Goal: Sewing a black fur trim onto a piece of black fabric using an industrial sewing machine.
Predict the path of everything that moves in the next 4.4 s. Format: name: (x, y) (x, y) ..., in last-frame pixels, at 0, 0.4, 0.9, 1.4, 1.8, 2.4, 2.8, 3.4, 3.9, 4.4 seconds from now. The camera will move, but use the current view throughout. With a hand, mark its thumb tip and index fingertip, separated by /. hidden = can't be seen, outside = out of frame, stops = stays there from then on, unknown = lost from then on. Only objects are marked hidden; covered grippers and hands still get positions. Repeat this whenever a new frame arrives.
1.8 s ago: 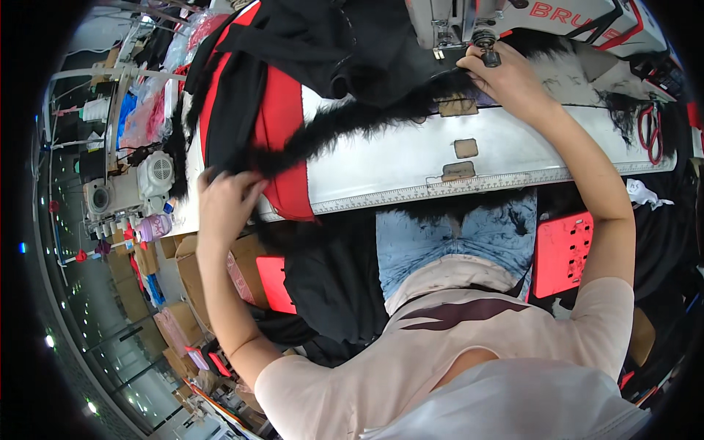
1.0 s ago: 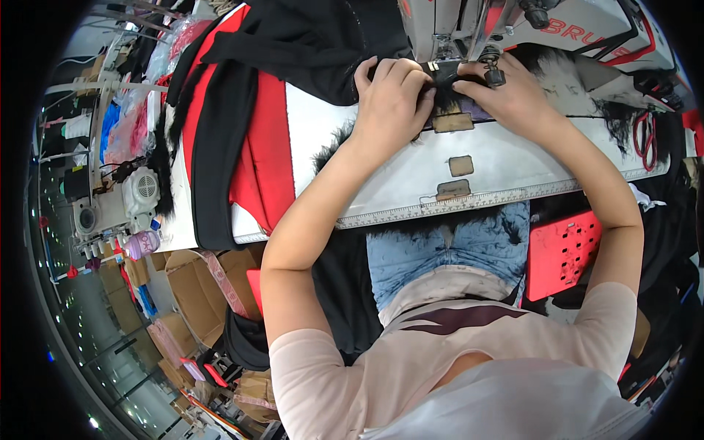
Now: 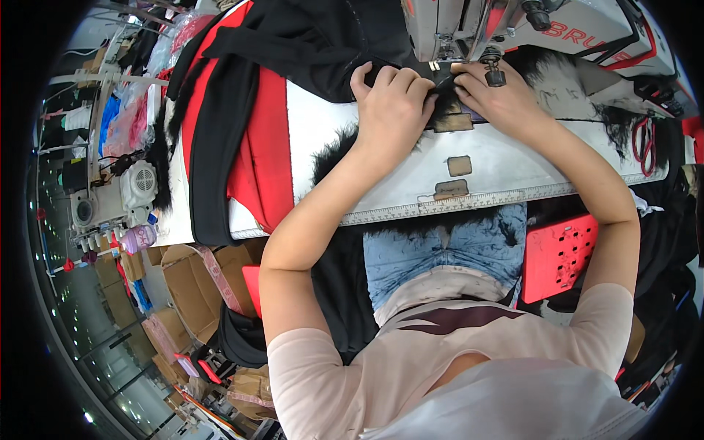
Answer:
black fur trim strip: (336, 152) (336, 149) (336, 151) (328, 142) (325, 135) (329, 127) (338, 200) (358, 190) (375, 202) (374, 179)
black fabric garment: (324, 42) (328, 41) (328, 40) (325, 34) (323, 35) (320, 33) (326, 29) (328, 35) (330, 37) (325, 27)
left hand: (433, 99)/(428, 90) (426, 101)/(428, 93) (421, 104)/(427, 91) (416, 79)/(421, 76) (416, 73)/(420, 68) (415, 72)/(415, 74) (420, 98)/(425, 85) (419, 87)/(424, 81) (425, 107)/(427, 95) (415, 79)/(422, 71)
right hand: (466, 94)/(461, 80) (476, 93)/(462, 78) (466, 91)/(459, 79) (458, 78)/(471, 74) (459, 75)/(471, 69) (458, 71)/(469, 64) (482, 77)/(493, 67) (466, 93)/(453, 77) (459, 91)/(456, 77) (457, 77)/(463, 69)

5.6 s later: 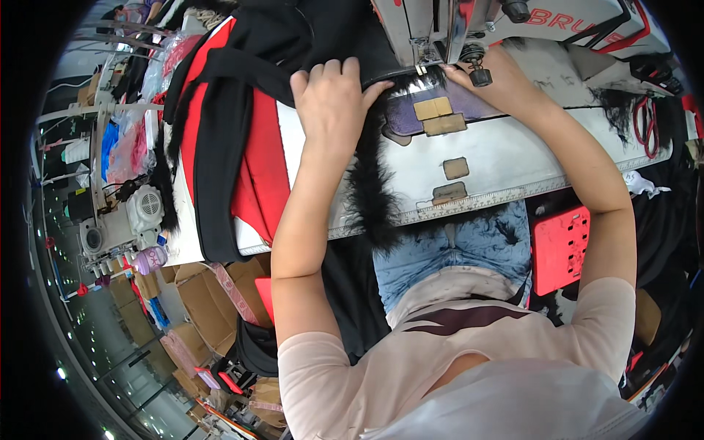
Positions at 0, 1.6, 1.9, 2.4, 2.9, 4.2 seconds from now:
black fur trim strip: (371, 176) (383, 192) (383, 191) (388, 175) (389, 178) (387, 171)
black fabric garment: (308, 33) (303, 56) (305, 53) (299, 55) (297, 58) (298, 48)
left hand: (376, 90)/(352, 70) (423, 97)/(422, 88) (414, 102)/(416, 91) (406, 80)/(409, 72) (403, 77)/(403, 79) (380, 92)/(385, 80)
right hand: (446, 72)/(457, 65) (464, 92)/(453, 82) (458, 90)/(454, 79) (452, 70)/(460, 62) stops

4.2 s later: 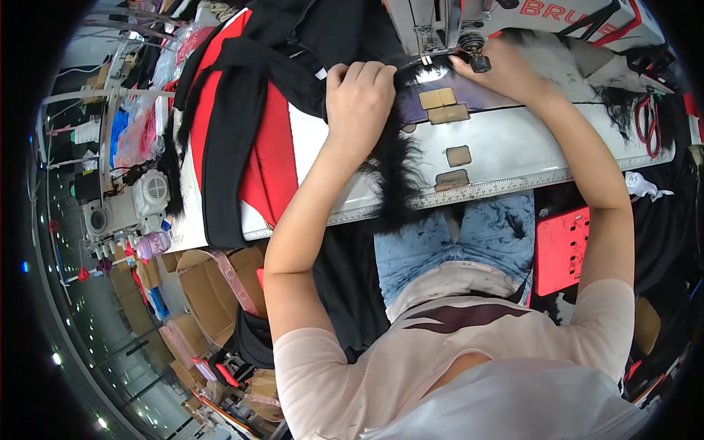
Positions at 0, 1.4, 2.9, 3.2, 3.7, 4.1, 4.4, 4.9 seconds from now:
black fur trim strip: (394, 159) (411, 159) (407, 182) (408, 177) (388, 157) stops
black fabric garment: (313, 38) (310, 57) (323, 54) (324, 50) (318, 51) stops
left hand: (390, 83)/(395, 72) (395, 81)/(412, 72) (413, 112)/(417, 101) (413, 100)/(417, 91) (410, 75)/(418, 67) (414, 79)/(419, 71) (416, 79)/(417, 71) (413, 74)/(417, 68)
right hand: (454, 67)/(467, 56) (458, 85)/(440, 66) (452, 90)/(445, 76) (450, 82)/(453, 70) (453, 70)/(461, 58) (455, 71)/(460, 64) (460, 75)/(463, 64) (455, 71)/(461, 60)

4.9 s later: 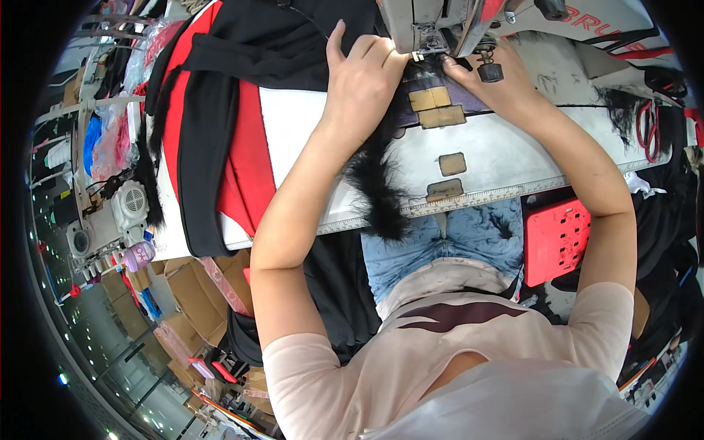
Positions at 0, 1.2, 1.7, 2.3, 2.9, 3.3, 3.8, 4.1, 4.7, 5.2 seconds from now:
black fur trim strip: (372, 163) (369, 154) (371, 161) (365, 159) (363, 145) (363, 144) (364, 145) (363, 143) (364, 145) (375, 174)
black fabric garment: (286, 42) (285, 31) (285, 34) (279, 49) (264, 44) (252, 46) (239, 54) (239, 51) (270, 45) (284, 44)
left hand: (399, 66)/(404, 60) (356, 99)/(351, 82) (361, 79)/(370, 70) (367, 73)/(380, 50) (377, 61)/(377, 51) (333, 65)/(347, 58) (319, 66)/(335, 55) (336, 73)/(337, 63) (362, 59)/(371, 51) (383, 83)/(381, 75)
right hand: (446, 62)/(453, 50) (442, 57)/(451, 44) (444, 58)/(452, 45) (443, 51)/(448, 39) (440, 47)/(443, 35) (442, 51)/(445, 32) (443, 47)/(448, 37) stops

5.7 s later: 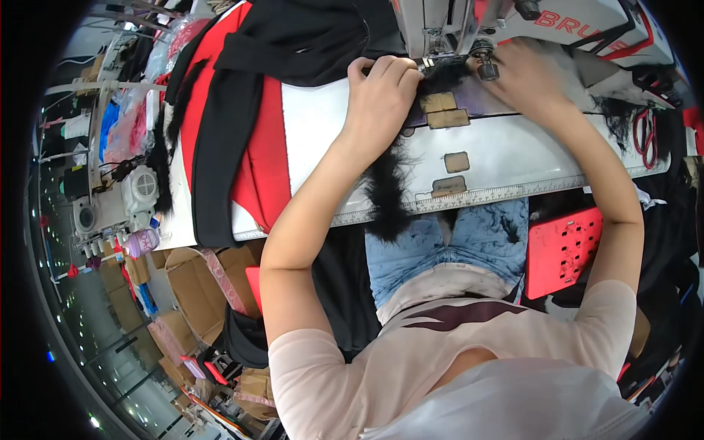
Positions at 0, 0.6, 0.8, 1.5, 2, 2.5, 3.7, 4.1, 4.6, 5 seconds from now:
black fur trim strip: (387, 170) (388, 175) (388, 176) (385, 179) (383, 179) (385, 178) (386, 172) (384, 166) (380, 156) (378, 152)
black fabric garment: (313, 38) (312, 46) (311, 48) (314, 43) (316, 43) (311, 47) (310, 38) (306, 37) (306, 36) (269, 55)
left hand: (413, 84)/(418, 74) (407, 90)/(412, 83) (405, 89)/(411, 81) (409, 95)/(415, 85) (404, 91)/(410, 78) (406, 89)/(412, 76) (414, 69)/(409, 70) (413, 66)/(407, 65) (381, 76)/(395, 66) (376, 64)/(387, 53)
right hand: (484, 78)/(475, 59) (480, 84)/(453, 69) (480, 77)/(446, 70) (460, 81)/(448, 71) (470, 87)/(448, 73) (470, 94)/(453, 77) (459, 68)/(466, 58) (459, 65)/(465, 57) (458, 65)/(466, 59) (461, 60)/(459, 50)

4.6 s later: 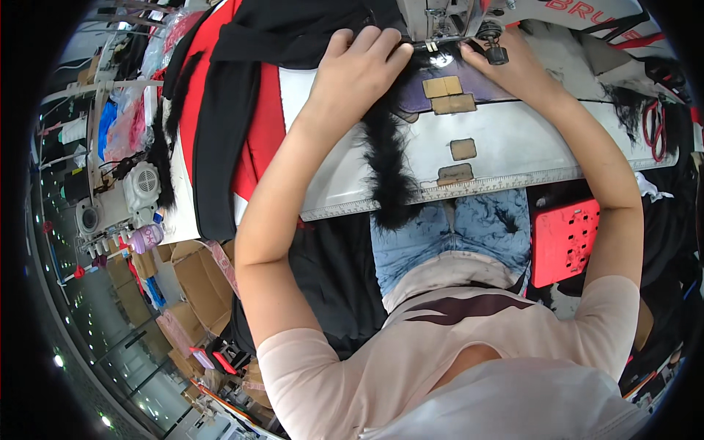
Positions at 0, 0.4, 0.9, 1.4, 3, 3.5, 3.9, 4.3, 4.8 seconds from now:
black fur trim strip: (384, 143) (381, 139) (387, 151) (390, 141) (404, 144) (402, 137) (401, 126) (410, 123) (407, 124)
black fabric garment: (303, 22) (264, 44) (284, 48) (298, 26) (310, 21) (307, 17) (252, 22) (260, 36) (250, 45)
left hand: (383, 61)/(397, 50) (377, 49)/(388, 37) (396, 73)/(398, 67) (405, 57)/(414, 48) (412, 59)/(418, 55) (405, 52)/(411, 45) (318, 2)/outside (395, 25)/(402, 13) (382, 22)/(390, 18)
right hand: (463, 48)/(471, 43) (466, 43)/(463, 33) (464, 44)/(468, 40) (496, 52)/(499, 44) (468, 55)/(471, 45) (467, 54)/(472, 43) (461, 45)/(468, 39) (469, 44)/(472, 32) (469, 42)/(472, 29)

